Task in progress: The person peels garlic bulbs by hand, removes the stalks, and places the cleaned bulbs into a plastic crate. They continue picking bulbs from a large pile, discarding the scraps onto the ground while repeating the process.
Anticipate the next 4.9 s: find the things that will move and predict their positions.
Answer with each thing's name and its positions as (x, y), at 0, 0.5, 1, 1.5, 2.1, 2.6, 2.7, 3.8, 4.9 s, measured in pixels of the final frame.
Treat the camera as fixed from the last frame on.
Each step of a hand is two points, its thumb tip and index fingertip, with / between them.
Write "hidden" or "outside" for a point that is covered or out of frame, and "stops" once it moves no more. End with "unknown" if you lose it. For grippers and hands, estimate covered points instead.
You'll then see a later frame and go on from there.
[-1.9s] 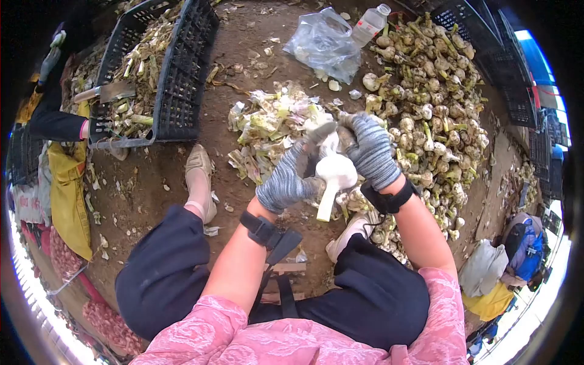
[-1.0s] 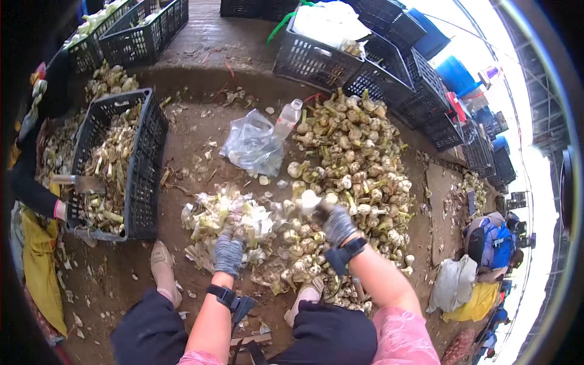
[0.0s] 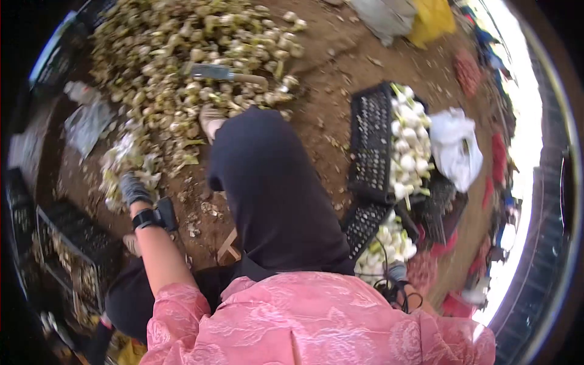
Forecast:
garlic bulb with green stalk: hidden hidden hidden hidden (89, 145) (89, 164) (90, 164) (96, 168) (103, 183)
left hand: (125, 166)/(132, 166) (122, 180)/(122, 181) (125, 160)/(126, 156) (124, 148)/(125, 147) (94, 138)/(92, 142) (94, 152)/(88, 161) (91, 157)/(90, 160) (92, 171)/(101, 164) (95, 193)/(100, 178)
right hand: (392, 261)/(390, 262) (347, 160)/(350, 154) (164, 46)/(161, 39) (124, 78)/(117, 75) (82, 125)/(87, 128) (85, 153)/(87, 151) (87, 150)/(88, 150) (88, 160)/(88, 156) (108, 166)/(102, 171)

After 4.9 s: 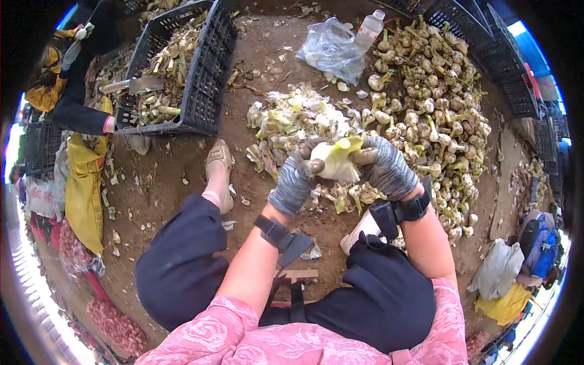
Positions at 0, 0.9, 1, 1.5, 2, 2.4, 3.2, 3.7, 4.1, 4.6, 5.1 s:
garlic bulb with green stalk: (328, 160) (319, 141) (320, 141) (323, 148) (346, 129) (352, 132) (459, 303) outside hidden hidden hidden
left hand: (320, 160)/(326, 141) (321, 157)/(309, 129) (320, 155)/(312, 131) (312, 155)/(311, 144) (319, 166)/(319, 162) (310, 161)/(301, 156) (337, 114)/(334, 123) (335, 126)/(337, 118) (338, 132)/(341, 125) (331, 138)/(337, 138) (316, 149)/(319, 139)
right hand: (352, 163)/(345, 156) (332, 160)/(331, 130) (332, 157)/(327, 135) (336, 162)/(325, 146) (366, 132)/(355, 127) (375, 131)/(357, 132) (458, 310)/(458, 307) outside outside unknown

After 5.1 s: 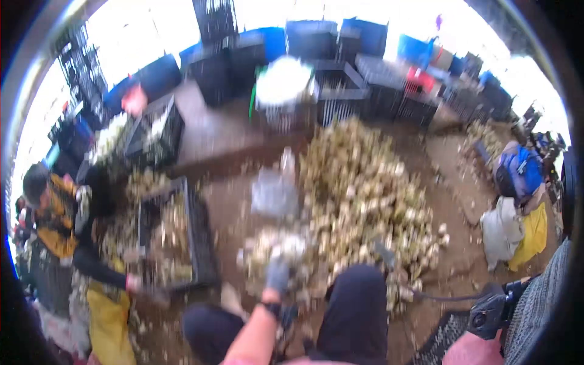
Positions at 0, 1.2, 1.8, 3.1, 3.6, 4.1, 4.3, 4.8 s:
garlic bulb with thick stalk: hidden hidden hidden (289, 261) (284, 272) (274, 271) stops
left hand: (285, 266)/(285, 259) (287, 244)/(286, 240) (300, 248)/(300, 247) (304, 265)/(285, 252) (267, 271)/(278, 258) (261, 270)/(276, 261) (283, 275)/(280, 265) (280, 275)/(271, 264)
right hand: outside/(422, 324) (363, 194)/(367, 178) (346, 210)/(349, 203) (290, 252)/(286, 249) (295, 261)/(287, 257) (292, 270)/(288, 269) (293, 267)/(288, 266) (292, 260)/(289, 247)

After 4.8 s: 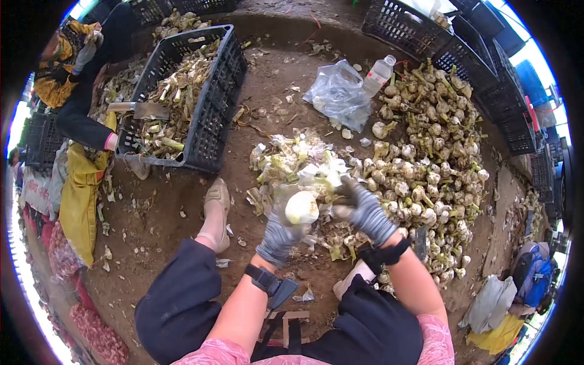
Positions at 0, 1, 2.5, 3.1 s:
garlic bulb with thick stalk: (301, 208) (317, 221) (295, 221) (281, 212)
left hand: (310, 222)/(302, 194) (313, 229)/(318, 203) (277, 207)/(290, 197) (261, 197)/(278, 189)
right hand: (336, 204)/(340, 181) (335, 208)/(327, 200) (305, 225)/(313, 216) (312, 246)/(308, 228)

